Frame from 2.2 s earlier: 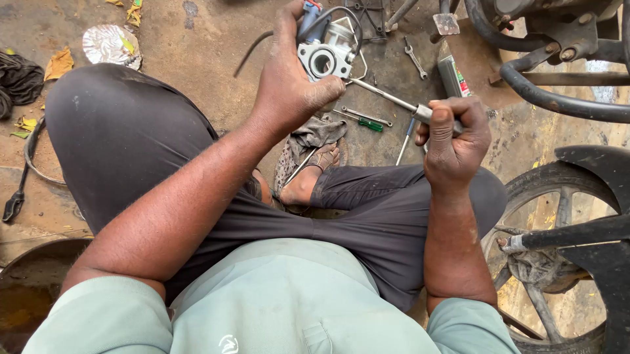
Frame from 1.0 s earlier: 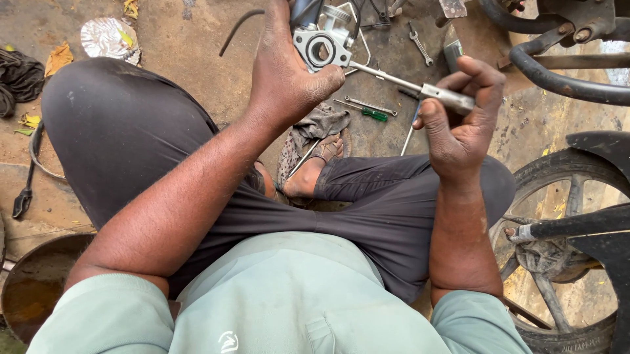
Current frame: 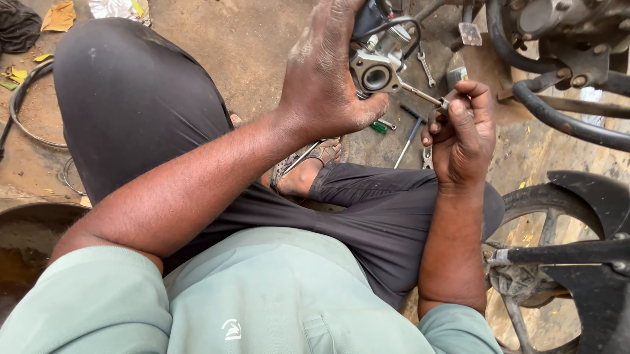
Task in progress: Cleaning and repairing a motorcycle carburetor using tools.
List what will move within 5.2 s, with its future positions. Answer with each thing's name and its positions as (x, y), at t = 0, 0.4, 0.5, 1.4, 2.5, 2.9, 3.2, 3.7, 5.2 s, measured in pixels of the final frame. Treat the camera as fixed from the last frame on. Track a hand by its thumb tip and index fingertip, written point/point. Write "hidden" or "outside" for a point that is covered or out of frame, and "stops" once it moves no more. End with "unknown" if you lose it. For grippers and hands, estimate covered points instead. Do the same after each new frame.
silver carburetor with hoses and wire: (376, 65) (377, 62) (377, 65) (370, 56) (378, 58) (374, 54) (368, 54) (374, 97) (374, 101)
silver metal-handled screwdriver: (439, 102) (438, 107) (447, 104) (471, 106) (479, 107) (475, 111) (476, 118) (472, 144) (475, 149)
left hand: (378, 88)/outside (375, 89)/outside (372, 91)/outside (371, 85)/outside (377, 85)/outside (374, 83)/outside (382, 86)/(359, 3) (373, 106)/(378, 66) (370, 112)/(380, 59)
right hand: (458, 102)/(464, 88) (462, 100)/(462, 91) (466, 103)/(474, 85) (444, 113)/(455, 93) (458, 119)/(475, 100) (454, 134)/(455, 127) (448, 145)/(464, 141) (443, 164)/(506, 148) (446, 159)/(507, 143)

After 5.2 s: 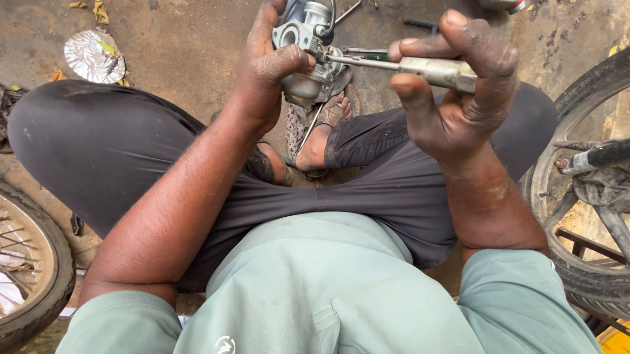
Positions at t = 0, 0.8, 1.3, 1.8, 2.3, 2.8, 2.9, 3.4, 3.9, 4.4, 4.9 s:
silver carburetor with hoses and wire: (307, 49) (301, 41) (302, 32) (272, 16) (267, 28) (216, 9) (200, 4) (245, 53) (166, 124) (203, 164) (211, 172)
silver metal-handled screwdriver: (401, 67) (409, 52) (446, 43) (337, 102) (299, 123) hidden hidden hidden (336, 71) stops
small green-handled screwdriver: (372, 57) (372, 57) (372, 57) (372, 57) (372, 57) (353, 64) (355, 61) hidden hidden hidden hidden
left hand: (304, 67)/outside (308, 63)/outside (318, 55)/outside (290, 38)/(266, 9) (282, 48)/(257, 16) (215, 34)/outside (181, 14)/outside (183, 26)/(192, 14) (181, 139)/(143, 71) (231, 182)/(188, 121) (238, 181)/(185, 128)
right hand: (396, 84)/(453, 29) (421, 64)/(464, 15) (524, 57)/(542, 9) (314, 76)/(312, 61) (269, 91)/(263, 75) (362, 61)/(365, 52) (370, 61)/(372, 54) (377, 47)/(381, 46) unknown

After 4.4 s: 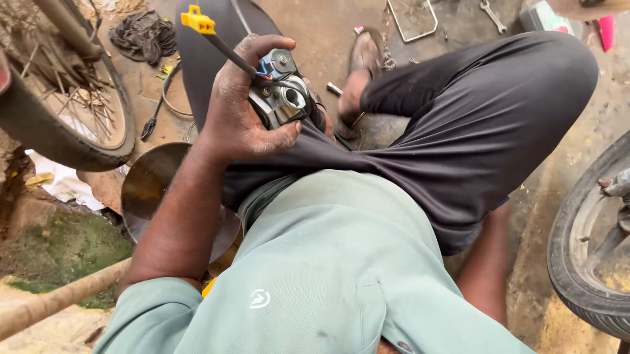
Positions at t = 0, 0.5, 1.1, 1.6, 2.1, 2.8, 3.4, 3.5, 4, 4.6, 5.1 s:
silver carburetor with hoses and wire: (281, 96) (283, 108) (264, 111) (269, 109) (262, 114) (250, 129) (245, 130) (245, 131) (251, 134) (253, 145) (258, 143)
steel combination pliers: (510, 106) (510, 106) (510, 106) (517, 120) (505, 63) (182, 72) (209, 69) (216, 72) (226, 77) (242, 92) (242, 91)
left hand: (296, 123)/(286, 50) (300, 127)/(280, 57) (274, 125)/(254, 80) (275, 119)/(255, 90) (272, 114)/(258, 95) (236, 91)/(265, 107) (236, 99)/(256, 118) (236, 99)/(257, 118) (245, 97)/(260, 122) (255, 94)/(274, 125) (246, 94)/(270, 127)
right hand: (542, 183)/(536, 185) (500, 159)/(502, 159) (501, 124)/(518, 124) (518, 100)/(511, 101) (547, 117)/(555, 89) (302, 125)/(297, 106) (308, 125)/(298, 110) (308, 126)/(299, 112) (316, 123)/(300, 114) (320, 109)/(320, 108) (319, 112)/(316, 110)

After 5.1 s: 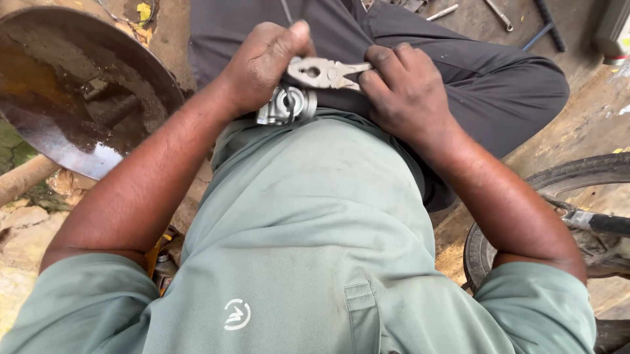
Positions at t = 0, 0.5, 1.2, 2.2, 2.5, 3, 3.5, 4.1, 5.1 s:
silver carburetor with hoses and wire: (287, 101) (283, 104) (280, 116) (275, 47) (298, 49) (305, 52) (307, 51) (313, 57) (291, 44)
steel combination pliers: (333, 74) (334, 79) (334, 88) (428, 1) (403, 11) (403, 11) (403, 11) (403, 11) outside
left hand: (301, 24)/(307, 75) (299, 35)/(319, 87) (319, 53)/(314, 103) outside/(283, 17) outside/(307, 11) outside/(311, 12) outside/(310, 16) (308, 6)/(309, 32) outside/(280, 12)
right hand: (379, 80)/(379, 78) (372, 78)/(378, 77) (375, 74)/(383, 74) (422, 24)/(436, 2) (316, 29)/(331, 25) (316, 32)/(332, 34) (320, 32)/(333, 35) (330, 35)/(342, 35) outside

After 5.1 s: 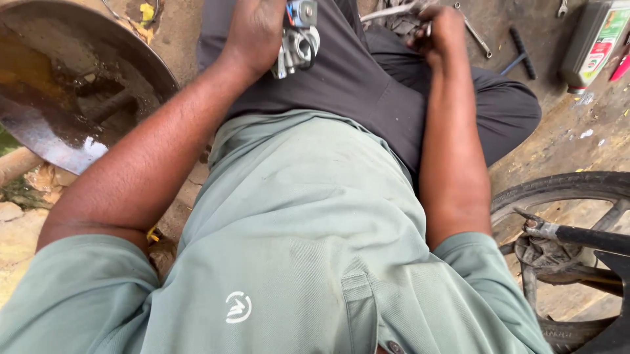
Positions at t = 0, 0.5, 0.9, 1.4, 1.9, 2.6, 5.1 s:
silver carburetor with hoses and wire: (296, 43) (301, 30) (307, 41) (317, 59) (317, 70) (315, 71) (310, 48)
steel combination pliers: (411, 10) (534, 33) (478, 35) (375, 62) (378, 66) (375, 67) hidden
left hand: outside/(288, 13) outside/(292, 1) unknown
right hand: (424, 16)/(422, 19) (520, 56)/(550, 18) (455, 64)/(458, 33) (401, 107)/(395, 97) (412, 105)/(403, 101) (424, 106)/(399, 100) (341, 25)/(344, 22)

